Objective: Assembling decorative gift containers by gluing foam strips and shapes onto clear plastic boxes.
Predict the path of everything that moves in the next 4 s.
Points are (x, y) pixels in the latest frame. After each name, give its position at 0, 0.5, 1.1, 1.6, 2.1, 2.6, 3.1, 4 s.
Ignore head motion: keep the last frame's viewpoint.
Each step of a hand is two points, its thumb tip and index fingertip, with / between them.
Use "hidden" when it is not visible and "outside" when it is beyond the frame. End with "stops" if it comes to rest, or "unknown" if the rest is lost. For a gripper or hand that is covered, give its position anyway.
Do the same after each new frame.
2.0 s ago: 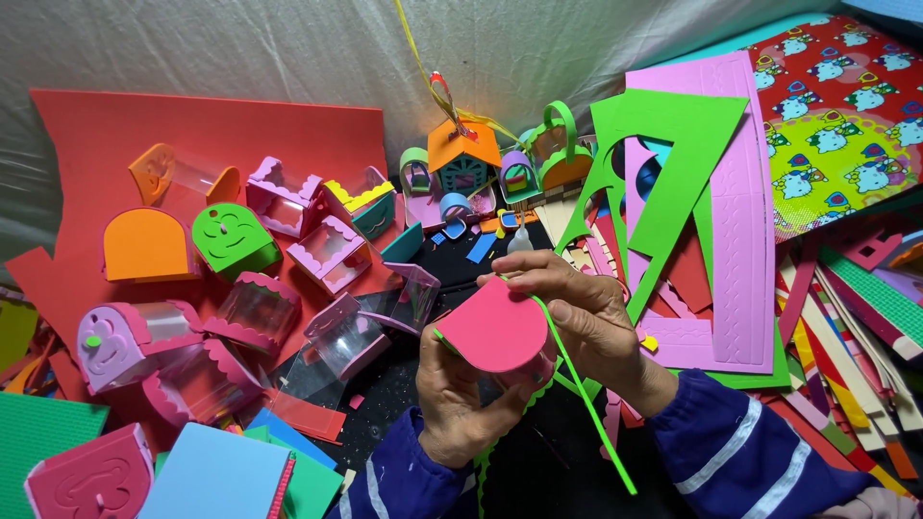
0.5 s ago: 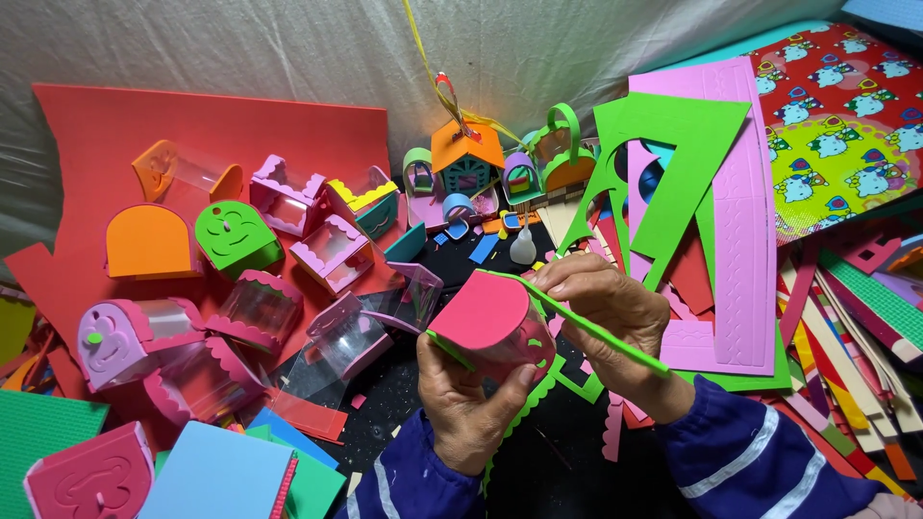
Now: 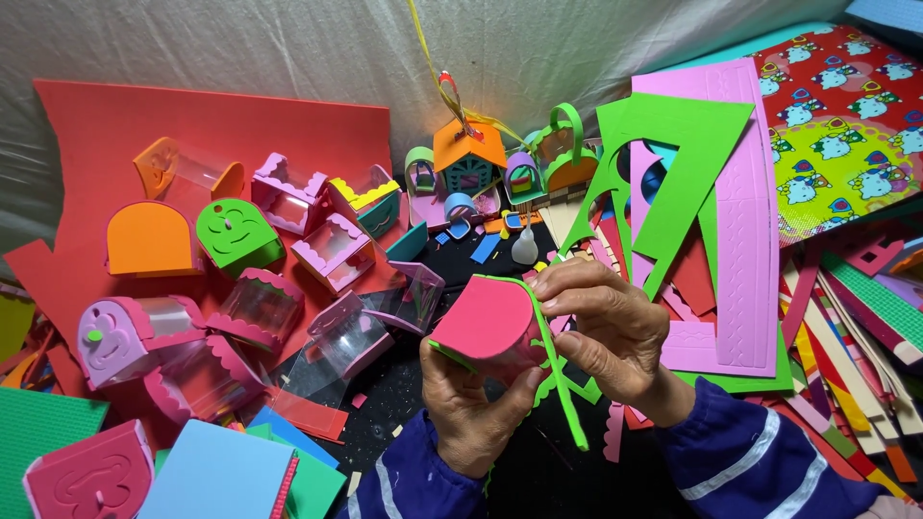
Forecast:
clear box with pink foam ends: (490, 332) (487, 334) (475, 319) (488, 317) (491, 319) (492, 319) (490, 312) (492, 309)
green scalloped foam strip: (545, 332) (539, 330) (521, 314) (524, 314) (522, 327) (515, 335) (506, 334) (507, 330)
left hand: (543, 380)/(470, 327) (539, 372)/(470, 332) (525, 354)/(457, 306) (533, 346)/(480, 307) (539, 352)/(484, 325) (516, 347)/(498, 310) (507, 342)/(497, 311) (495, 351)/(503, 317)
right hand: (558, 335)/(547, 310) (556, 354)/(541, 310) (539, 354)/(523, 290) (531, 329)/(527, 302) (529, 320)/(526, 301) (525, 320)/(524, 300) (517, 327)/(516, 306) (525, 327)/(519, 316)

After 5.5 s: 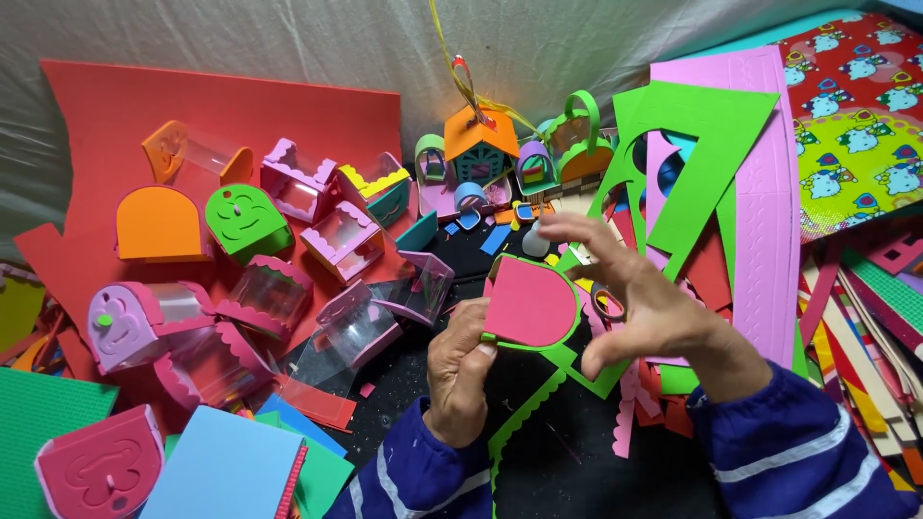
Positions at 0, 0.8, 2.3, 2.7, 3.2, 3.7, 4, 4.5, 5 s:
clear box with pink foam ends: (529, 304) (548, 321) (505, 288) (506, 280) (499, 287) (488, 283) (482, 284) (464, 279) (443, 274)
green scalloped foam strip: (574, 324) (595, 324) (505, 281) (486, 290) (465, 302) (453, 303) (446, 302) (428, 302) (408, 303)
left hand: (486, 344)/(522, 317) (530, 378)/(508, 276) (496, 336)/(427, 254) (515, 350)/(463, 256) (514, 333)/(471, 257) (500, 328)/(463, 260) (465, 304)/(462, 267) (464, 308)/(450, 271) (458, 312)/(425, 256)
right hand: (588, 370)/(540, 238) (545, 368)/(543, 230) (545, 292)/(545, 230) (526, 305)/(527, 229) (536, 334)/(523, 223) (536, 297)/(529, 260) (535, 294)/(530, 270) (522, 298)/(514, 272) (500, 418)/(478, 412)

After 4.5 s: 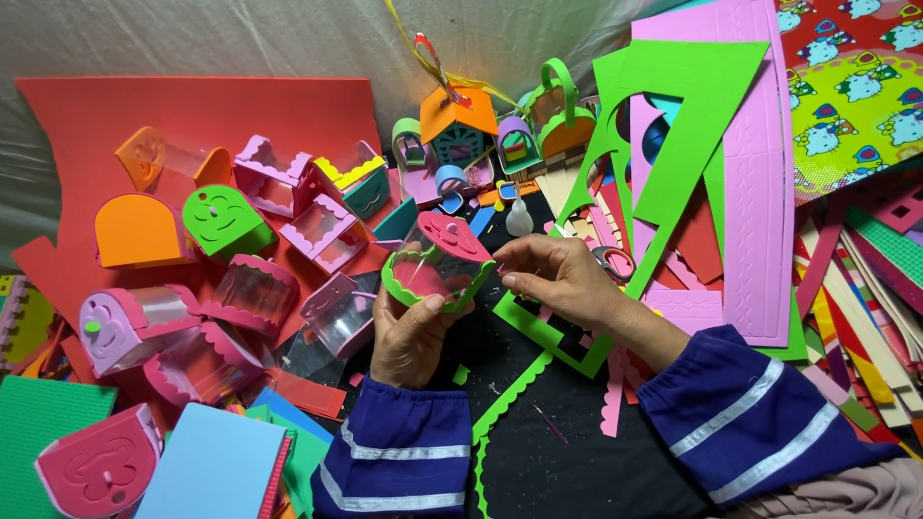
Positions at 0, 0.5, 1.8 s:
clear box with pink foam ends: (437, 265) (416, 261) (356, 263)
green scalloped foam strip: (401, 291) (381, 293) (315, 300)
long green scalloped foam strip: (486, 422) (479, 431) (471, 441)
left hand: (438, 295)/(422, 258) (432, 299)/(399, 244) (355, 305)/(346, 260)
right hand: (502, 280)/(493, 254) (487, 402)/(463, 397) (506, 427)/(491, 418)

